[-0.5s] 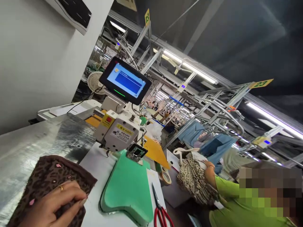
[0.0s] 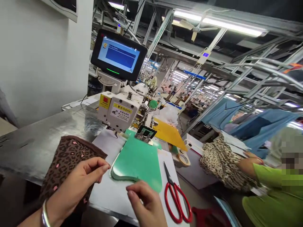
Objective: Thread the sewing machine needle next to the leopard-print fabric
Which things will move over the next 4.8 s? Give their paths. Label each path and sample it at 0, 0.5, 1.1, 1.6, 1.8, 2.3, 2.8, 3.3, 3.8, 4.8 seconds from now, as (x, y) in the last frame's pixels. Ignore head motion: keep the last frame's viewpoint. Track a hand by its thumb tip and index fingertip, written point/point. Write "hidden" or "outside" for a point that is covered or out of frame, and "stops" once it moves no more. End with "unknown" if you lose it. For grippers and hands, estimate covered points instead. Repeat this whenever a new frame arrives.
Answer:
thin sewing thread: (111, 166) (103, 164) (119, 143) (119, 139) stops
left hand: (111, 166)/(107, 174) (105, 165)/(106, 171) (102, 163)/(110, 161) (102, 163)/(108, 162) (103, 165)/(109, 161) (101, 164)/(109, 161) (102, 164)/(108, 161) (103, 166)/(109, 156) (103, 163)/(108, 156) (104, 161)/(109, 155)
right hand: (130, 190)/(125, 191) (105, 161)/(102, 165) (120, 142)/(120, 146) (121, 139)/(119, 142) stops

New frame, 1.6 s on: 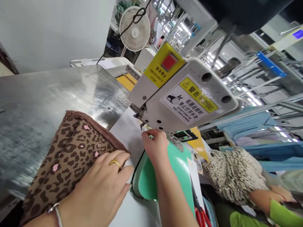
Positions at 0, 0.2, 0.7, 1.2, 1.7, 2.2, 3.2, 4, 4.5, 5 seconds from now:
left hand: (124, 176)/(131, 173) (125, 178)/(132, 169) (123, 175)/(131, 167) (124, 177)/(130, 168) (124, 178)/(133, 161) (126, 177)/(131, 161) (129, 175)/(133, 160) (123, 178)/(133, 161) (121, 179)/(134, 161) (121, 178)/(134, 163)
right hand: (146, 133)/(142, 135) (145, 134)/(142, 137) (145, 133)/(142, 135) (145, 133)/(142, 136) (145, 132)/(143, 134) (146, 132)/(142, 134) (145, 133)/(142, 133) (145, 131)/(142, 132) (147, 131)/(145, 127) (145, 129)/(144, 127)

